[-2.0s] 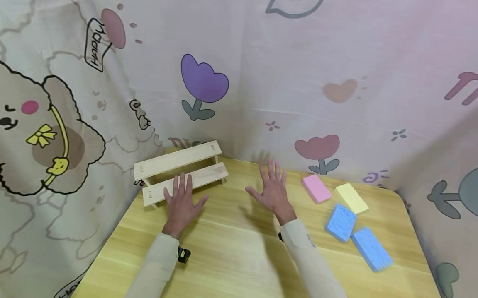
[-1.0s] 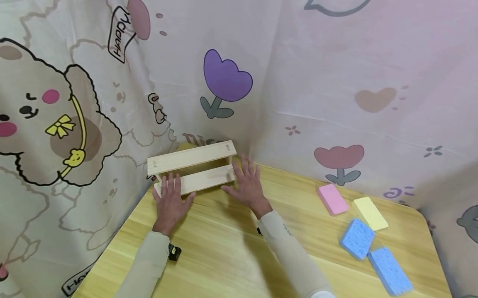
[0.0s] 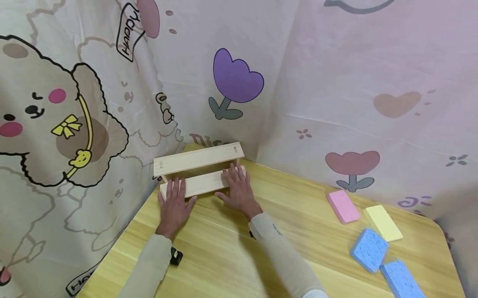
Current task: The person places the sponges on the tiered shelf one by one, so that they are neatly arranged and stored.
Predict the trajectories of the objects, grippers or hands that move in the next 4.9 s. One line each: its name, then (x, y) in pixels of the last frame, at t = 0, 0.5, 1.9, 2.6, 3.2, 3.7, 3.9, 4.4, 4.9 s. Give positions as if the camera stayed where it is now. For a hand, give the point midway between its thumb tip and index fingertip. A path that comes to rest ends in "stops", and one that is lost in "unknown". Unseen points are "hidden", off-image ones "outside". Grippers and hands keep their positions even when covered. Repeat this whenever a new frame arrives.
wooden two-tier shelf: (200, 164) (201, 164) hidden (212, 169) (227, 175) (242, 179) (248, 181) (262, 186) (276, 193)

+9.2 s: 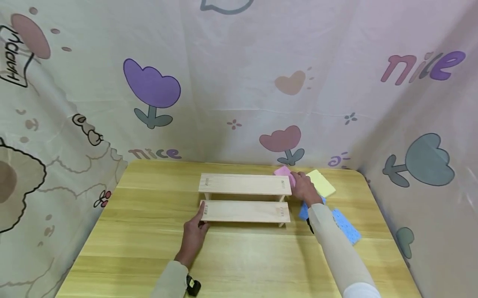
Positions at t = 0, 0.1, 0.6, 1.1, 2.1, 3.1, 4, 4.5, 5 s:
pink sponge: (286, 175) (286, 175) (284, 173) (284, 173) (284, 174) (294, 172) (281, 162) (263, 163) (247, 166)
right hand: (286, 179) (286, 180) (286, 181) (287, 181) (286, 180) (292, 174) (282, 166) (263, 167) (247, 171)

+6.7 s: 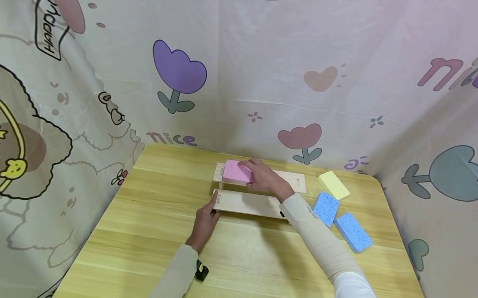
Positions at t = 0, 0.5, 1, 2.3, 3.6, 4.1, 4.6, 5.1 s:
right hand: (238, 176) (238, 177) (238, 177) (256, 164) (311, 167) (322, 178) (325, 191) (322, 200)

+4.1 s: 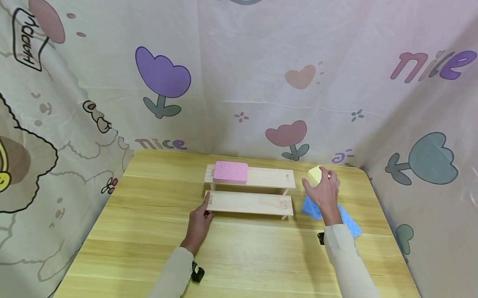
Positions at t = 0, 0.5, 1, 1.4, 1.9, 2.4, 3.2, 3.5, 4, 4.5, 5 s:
blue sponge: (312, 207) (312, 207) (315, 198) (315, 198) (316, 198) (316, 198) (316, 198) (316, 198) (317, 197) (316, 198) (314, 194)
right hand: (309, 173) (313, 185) (311, 194) (309, 197) (307, 200) (306, 201) (308, 202) (308, 203) (308, 203) (308, 204) (308, 198)

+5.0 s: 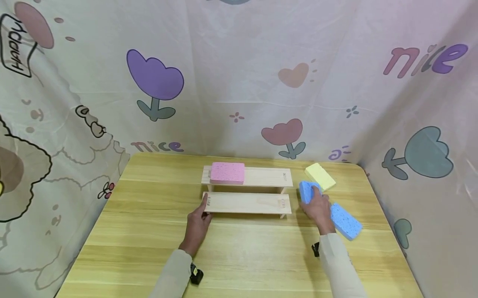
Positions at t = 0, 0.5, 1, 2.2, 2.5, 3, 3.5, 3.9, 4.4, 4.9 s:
blue sponge: (310, 193) (309, 186) (306, 179) (286, 167) (279, 167) (270, 169) (266, 172) (264, 174) stops
right hand: (305, 196) (307, 190) (305, 182) (285, 171) (279, 171) (270, 173) (265, 175) stops

